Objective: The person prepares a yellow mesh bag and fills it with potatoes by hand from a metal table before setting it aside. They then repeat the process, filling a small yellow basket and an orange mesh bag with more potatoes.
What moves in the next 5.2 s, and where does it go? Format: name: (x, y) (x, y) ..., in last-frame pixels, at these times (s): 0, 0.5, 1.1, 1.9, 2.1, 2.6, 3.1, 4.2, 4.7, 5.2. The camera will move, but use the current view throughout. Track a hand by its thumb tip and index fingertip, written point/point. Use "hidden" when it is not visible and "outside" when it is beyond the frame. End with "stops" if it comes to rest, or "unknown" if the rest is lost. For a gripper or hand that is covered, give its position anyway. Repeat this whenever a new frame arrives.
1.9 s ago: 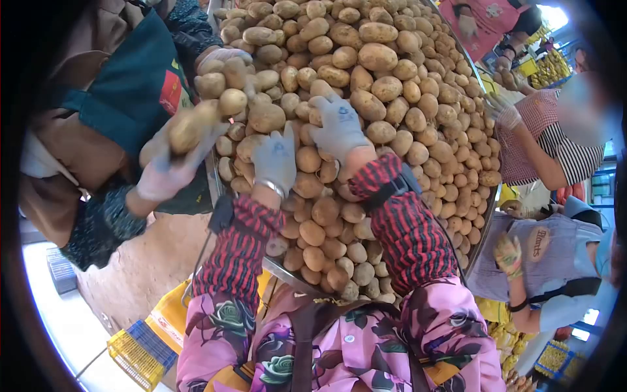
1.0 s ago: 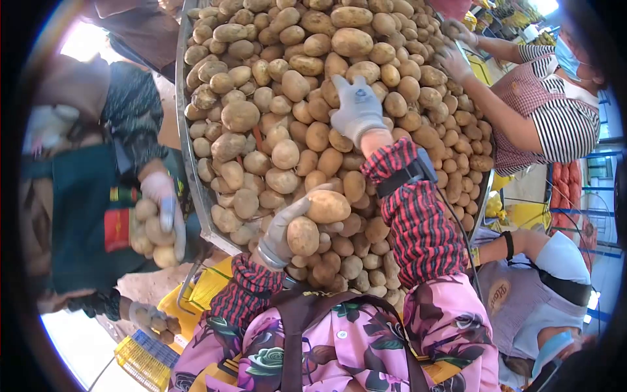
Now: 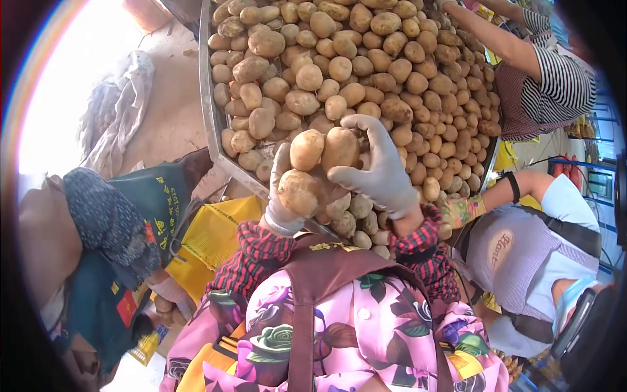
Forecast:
potato: (298, 192) (294, 209) (216, 250) hidden hidden hidden hidden hidden hidden hidden
potato: (307, 150) (302, 167) (205, 229) hidden hidden hidden hidden hidden hidden hidden
potato: (340, 150) (329, 183) (223, 225) hidden hidden hidden hidden hidden hidden hidden
potato: hidden hidden hidden (299, 180) (283, 174) (268, 173) (212, 242) hidden hidden hidden
potato: hidden hidden hidden (311, 72) (306, 80) (274, 141) (211, 216) hidden hidden hidden
potato: hidden hidden hidden hidden hidden hidden (309, 120) (316, 198) (343, 205) (338, 185)
left hand: (282, 140)/(322, 133) (274, 162)/(315, 157) (198, 233)/(213, 220) (282, 153)/(299, 158) (270, 138)/(294, 135) (250, 141)/(277, 138) (194, 218)/(212, 209) (305, 198)/(305, 174) (335, 204)/(335, 187) (325, 183)/(333, 172)
right hand: (329, 176)/(349, 123) (330, 172)/(346, 168) (390, 151)/(387, 147) (305, 87)/(309, 63) (326, 76)/(323, 66) (303, 145)/(292, 124) (301, 147)/(300, 104) (310, 215)/(314, 174) (334, 223)/(343, 184) (328, 205)/(340, 166)

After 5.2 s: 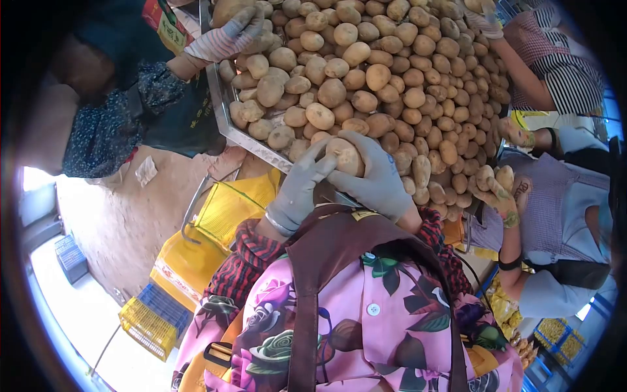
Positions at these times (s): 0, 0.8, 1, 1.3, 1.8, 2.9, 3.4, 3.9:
potato: (344, 158) (336, 152) (298, 167) (286, 158) (284, 163) hidden hidden hidden
potato: hidden hidden hidden (330, 94) (292, 130) (290, 193) (273, 241) hidden
left hand: (329, 155)/(339, 145) (304, 143)/(313, 135) (272, 143)/(299, 142) (267, 130)/(293, 126) (266, 126)/(299, 117) (281, 166)/(303, 166) (268, 233)/(278, 227) (123, 272)/(121, 269)
right hand: (334, 180)/(345, 137) (325, 167)/(329, 137) (320, 124)/(315, 95) (335, 103)/(325, 81) (341, 70)/(339, 55) (288, 202)/(287, 173) (372, 223)/(373, 207) (361, 236)/(361, 227)

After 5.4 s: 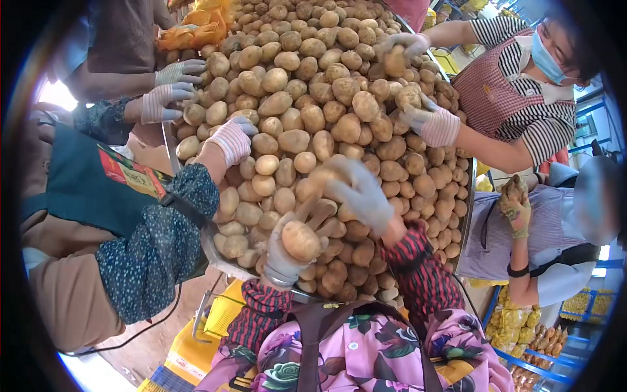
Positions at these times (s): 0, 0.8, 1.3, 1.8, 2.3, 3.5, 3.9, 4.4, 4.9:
potato: (300, 240) (301, 240) (294, 272) (280, 345) hidden hidden hidden hidden hidden
potato: (321, 180) (305, 209) (297, 244) (271, 325) hidden hidden hidden hidden hidden
potato: hidden (340, 142) (329, 158) (346, 288) (253, 340) hidden hidden hidden hidden
potato: hidden hidden hidden hidden hidden hidden (349, 187) (337, 213) (320, 210)
potato: hidden hidden hidden hidden hidden hidden (348, 94) (351, 174) (315, 168)
potato: hidden hidden hidden hidden hidden hidden hidden (374, 108) (357, 160)
left hand: (287, 211)/(312, 206) (280, 207)/(314, 194) (241, 149)/(265, 135) (253, 330)/(274, 318) (231, 338)/(238, 323) (343, 211)/(337, 194) (352, 178)/(352, 171) (322, 174)/(353, 172) (289, 180)/(318, 165)
right hand: (332, 177)/(333, 154) (336, 159)/(337, 132) (327, 175)/(330, 146) (345, 286)/(334, 279) (260, 339)/(250, 327) (375, 144)/(384, 125) (346, 115)/(349, 88) (367, 93)/(377, 73) (354, 145)/(347, 136)

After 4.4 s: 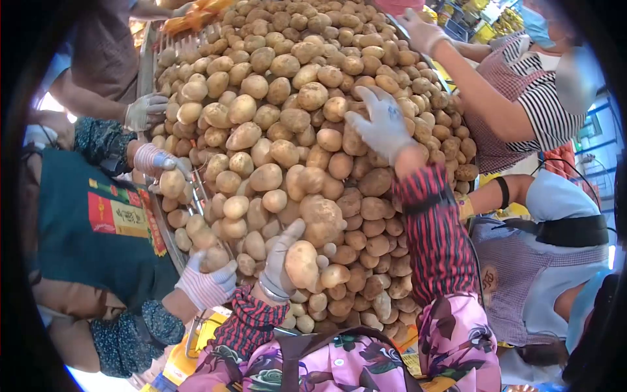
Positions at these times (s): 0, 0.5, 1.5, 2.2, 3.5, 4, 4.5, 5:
potato: (302, 265) (283, 263) (253, 345) (232, 337) hidden hidden hidden hidden
potato: (321, 220) (276, 216) (236, 314) hidden hidden hidden hidden hidden
potato: (357, 135) (321, 214) (267, 317) hidden hidden hidden hidden hidden
potato: hidden hidden (311, 219) (259, 342) hidden hidden hidden hidden
potato: hidden hidden hidden hidden hidden (276, 217) (279, 233) (255, 264)
potato: hidden hidden hidden hidden hidden (347, 126) (294, 201) (256, 230)
potato: hidden hidden hidden hidden hidden hidden (326, 102) (313, 145)
left hand: (288, 219)/(325, 216) (248, 231)/(282, 210) (233, 317)/(250, 314) (222, 349)/(228, 338) (301, 203)/(299, 187) (266, 183)/(292, 165) (265, 199)/(303, 185) (230, 230)/(266, 220)
right hand: (348, 116)/(362, 89) (316, 199)/(313, 181) (317, 232)/(311, 193) (254, 336)/(240, 326) (311, 238)/(313, 214) (338, 128)/(343, 119) (321, 114)/(326, 98) (304, 161)/(312, 128)

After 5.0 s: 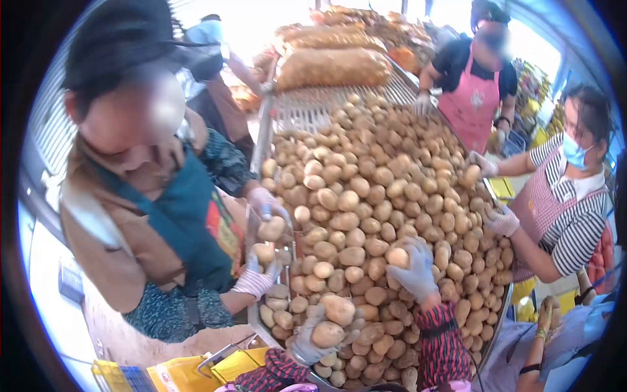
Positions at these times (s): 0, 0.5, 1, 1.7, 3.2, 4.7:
potato: (327, 334) (296, 385) outside hidden hidden hidden
potato: (338, 310) (301, 360) (243, 385) hidden hidden hidden
potato: (398, 258) (327, 372) (259, 387) hidden hidden hidden
potato: hidden hidden hidden hidden (377, 316) (291, 364)
potato: hidden hidden hidden hidden (425, 290) (321, 347)
left hand: (316, 304)/(348, 305) (284, 357)/(313, 353) (238, 378)/(258, 375) (375, 338)/(376, 327) (378, 286)/(405, 289) (273, 334)/(302, 329)
right hand: (388, 268)/(400, 244) (322, 379)/(326, 353) (344, 383)/(346, 370) (368, 334)/(378, 313) (429, 289)/(424, 278) (371, 309)/(367, 297)

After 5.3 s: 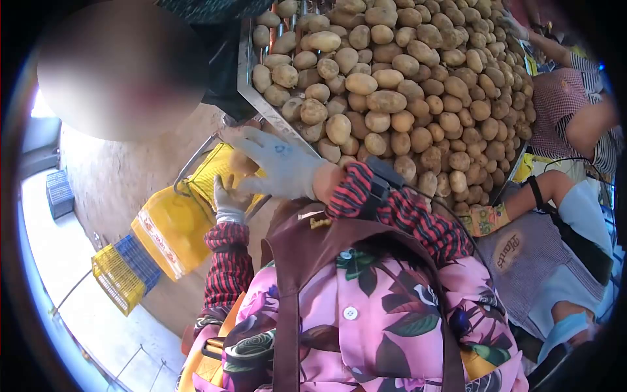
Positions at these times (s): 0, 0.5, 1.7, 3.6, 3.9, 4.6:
potato: hidden hidden (386, 23) (281, 130) (234, 189) hidden
potato: hidden hidden hidden (309, 97) (242, 169) hidden
potato: hidden hidden hidden (392, 12) (277, 131) hidden
left hand: (216, 175)/(235, 170) (371, 110)/(376, 79) (381, 58)/(383, 44) (265, 94)/(296, 94) (213, 177)/(236, 165) (423, 50)/(426, 31)
right hand: (244, 179)/(243, 149) (436, 106)/(448, 92) (431, 66)/(438, 61) (391, 5)/(384, 0) (284, 137)/(271, 134) (437, 42)/(440, 29)

